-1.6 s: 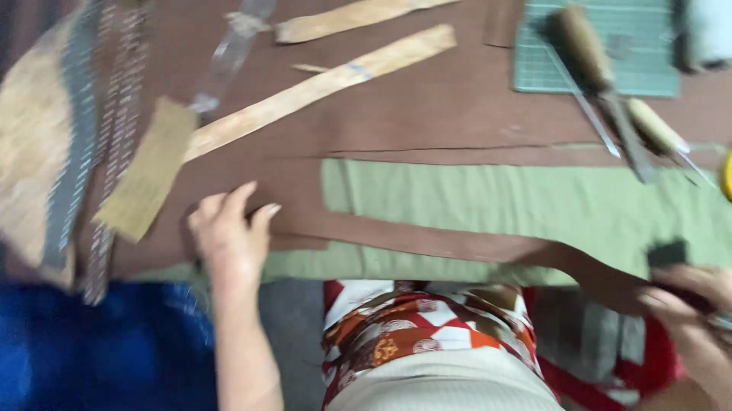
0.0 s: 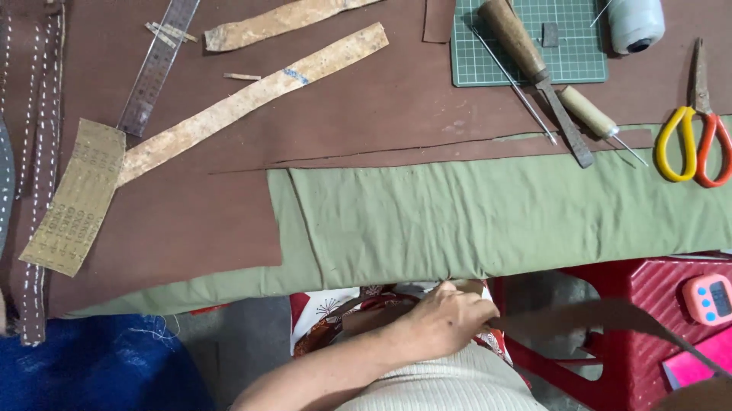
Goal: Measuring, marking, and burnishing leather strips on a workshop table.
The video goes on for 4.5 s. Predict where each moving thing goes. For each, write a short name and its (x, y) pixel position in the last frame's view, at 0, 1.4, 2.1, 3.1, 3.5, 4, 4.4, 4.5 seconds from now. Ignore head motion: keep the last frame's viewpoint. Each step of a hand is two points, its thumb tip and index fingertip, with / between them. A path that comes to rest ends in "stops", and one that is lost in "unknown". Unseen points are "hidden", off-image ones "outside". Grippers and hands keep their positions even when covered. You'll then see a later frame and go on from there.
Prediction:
long brown leather strip: (606, 313) (468, 242) (459, 229) (445, 245) (446, 228) (497, 201) stops
clear plastic ruler: (159, 66) (159, 66) (159, 66) (196, 2) (188, 11) outside (540, 210) (539, 211)
clear silver pen: hidden (536, 225) (474, 256) (486, 243) (482, 250) (531, 259) (540, 266) (541, 266)
left hand: (473, 315)/(480, 319) (475, 320)/(459, 290) (425, 325)/(430, 281) (156, 70)/(148, 62) (177, 72)/(158, 54) (137, 53)/(113, 43) (444, 208)/(466, 184) (455, 204)/(480, 182)
right hand: (639, 267)/(641, 277) (481, 251)/(469, 234) (473, 258)/(474, 219) (466, 249)/(472, 210) (464, 253)/(468, 213) (508, 248)/(513, 222) (557, 253)/(534, 216) (561, 256)/(533, 218)

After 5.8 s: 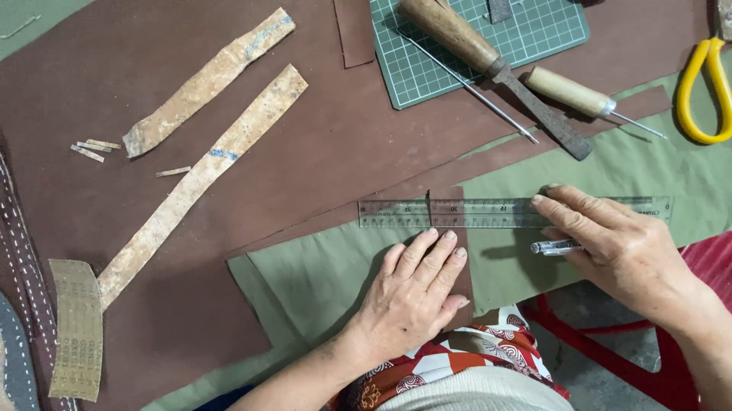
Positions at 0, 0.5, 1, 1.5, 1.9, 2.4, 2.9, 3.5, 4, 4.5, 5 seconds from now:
long brown leather strip: (456, 260) (453, 242) (451, 237) (456, 252) (457, 252) (454, 260) (451, 268) (452, 273) (455, 260) (453, 264) (452, 268)
clear plastic ruler: (515, 212) (513, 196) (511, 186) (509, 188) (505, 188) (497, 186) (491, 185) (493, 183) (497, 189) (517, 232) (639, 299)
clear silver pen: (560, 247) (557, 238) (552, 235) (554, 242) (552, 238) (559, 188) (509, 189) (503, 191) (579, 222) (586, 239) (637, 294)
left hand: (462, 295)/(460, 255) (460, 299)/(460, 254) (458, 302)/(460, 252) (465, 291)/(452, 222) (470, 286)/(454, 215) (470, 281)/(454, 215) (470, 280)/(453, 212) (471, 278)/(453, 212) (468, 280)/(453, 219) (467, 277)/(435, 239) (452, 260)/(435, 222)
right hand: (570, 241)/(539, 205) (573, 238)/(536, 194) (564, 234)/(534, 194) (566, 241)/(537, 199) (564, 237)/(534, 196) (531, 202)/(521, 184) (474, 195)/(477, 185) (467, 194)/(475, 190) (574, 214)/(549, 187) (567, 251)/(577, 240) (586, 307)/(589, 308)

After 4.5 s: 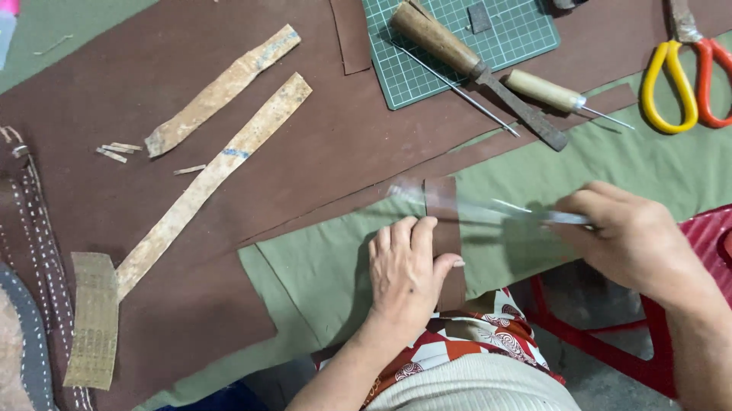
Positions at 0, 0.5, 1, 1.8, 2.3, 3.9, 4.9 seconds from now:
long brown leather strip: (447, 242) (446, 243) (517, 276) (385, 150) (381, 193) hidden (429, 283)
clear plastic ruler: (503, 210) (602, 243) (624, 258) (554, 251) (533, 248) hidden (602, 365)
clear silver pen: (568, 218) (614, 262) (591, 301) (594, 294) (595, 292) (636, 328) (607, 287)
left hand: (462, 259)/(431, 223) (448, 246)/(431, 210) (497, 346)/(493, 257) (405, 189)/(392, 180) (399, 242)/(359, 201) unknown
right hand: (552, 231)/(561, 220) (570, 278)/(573, 279) (508, 325)/(511, 316) (471, 157)/(476, 142) (567, 307)/(548, 277) (566, 297)/(545, 209) (667, 377)/(641, 350)

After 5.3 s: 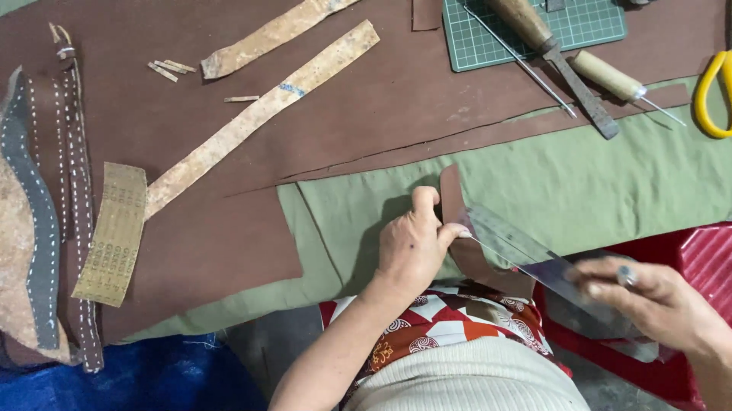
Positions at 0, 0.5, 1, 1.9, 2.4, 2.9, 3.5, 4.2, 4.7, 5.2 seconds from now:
long brown leather strip: (469, 253) (468, 237) (467, 226) (472, 224) (474, 224) (474, 221) (475, 225) (474, 228) (475, 233) (474, 237)
clear plastic ruler: (555, 272) (500, 208) (517, 204) (521, 182) stops
clear silver pen: (621, 275) (557, 200) (555, 196) (551, 204) stops
left hand: (468, 228)/(430, 205) (449, 227)/(462, 214) (460, 235)/(473, 225) (459, 227)/(474, 209) (459, 223)/(472, 209) (462, 219)/(474, 207) (461, 223)/(473, 209) (461, 224)/(473, 209) (458, 235)/(476, 201) (457, 239)/(477, 196)
right hand: (594, 292)/(573, 273) (549, 218)/(526, 197) (552, 206)/(525, 185) (512, 203)/(503, 176) (525, 197)/(501, 178) (522, 198)/(501, 179) (530, 192)/(500, 180) (529, 189)/(501, 177) (528, 188)/(502, 179) (522, 198)/(502, 181)

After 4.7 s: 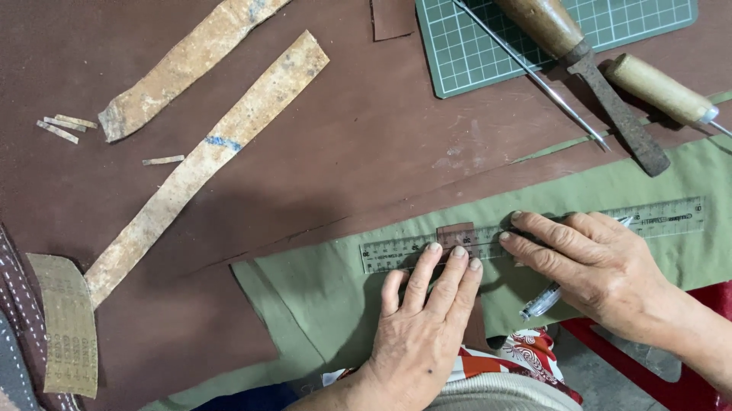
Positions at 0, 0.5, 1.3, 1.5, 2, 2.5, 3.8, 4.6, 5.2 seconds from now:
long brown leather strip: (476, 306) (475, 309) (475, 308) (476, 312) (477, 315) (478, 316) (477, 321) (465, 289) (472, 315)
clear plastic ruler: (533, 236) (534, 244) (532, 245) (532, 253) (524, 252) (522, 250) (535, 262) (524, 266) outside
clear silver pen: (572, 272) (570, 271) (669, 317) (653, 233) (544, 227) (531, 232) (569, 237) (582, 258) outside
left hand: (456, 305)/(476, 265) (455, 306)/(477, 259) (449, 311)/(473, 258) (446, 309)/(474, 256) (454, 310)/(476, 256) (459, 311)/(476, 256) (451, 304)/(475, 258) (457, 304)/(477, 305) (462, 312)/(473, 313)
right hand: (544, 248)/(509, 238) (535, 258)/(509, 238) (628, 320)/(567, 244) (599, 220)/(543, 220) (495, 222)/(484, 221) (474, 226)/(469, 227) (509, 230)/(499, 229) (591, 262)/(575, 234) outside

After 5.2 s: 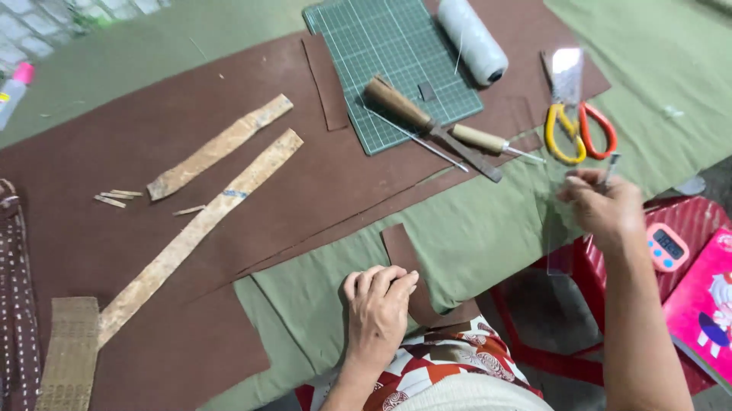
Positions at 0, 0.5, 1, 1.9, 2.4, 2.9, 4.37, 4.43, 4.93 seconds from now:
long brown leather strip: (417, 285) (418, 283) (420, 278) (419, 295) (419, 295) (419, 295) (393, 297) (391, 302) (350, 352)
clear plastic ruler: (563, 160) (531, 97) hidden hidden (527, 107) stops
clear silver pen: (607, 171) (550, 133) (481, 179) (410, 287) (399, 269) (424, 255) (451, 109) stops
left hand: (410, 285)/(415, 278) (410, 284)/(416, 278) (414, 278)/(421, 273) (395, 282)/(393, 275) (355, 284)/(356, 279) (409, 280)/(402, 269) (392, 284)/(378, 262) (386, 288)/(382, 279) (93, 403)/(91, 401)
right hand: (569, 181)/(568, 178) (545, 131)/(546, 128) (475, 225)/(468, 214) (424, 290)/(418, 262) (414, 284)/(415, 234) (435, 261)/(432, 249) (401, 297)/(399, 289) (401, 309)/(398, 300) (548, 329)/(537, 326)

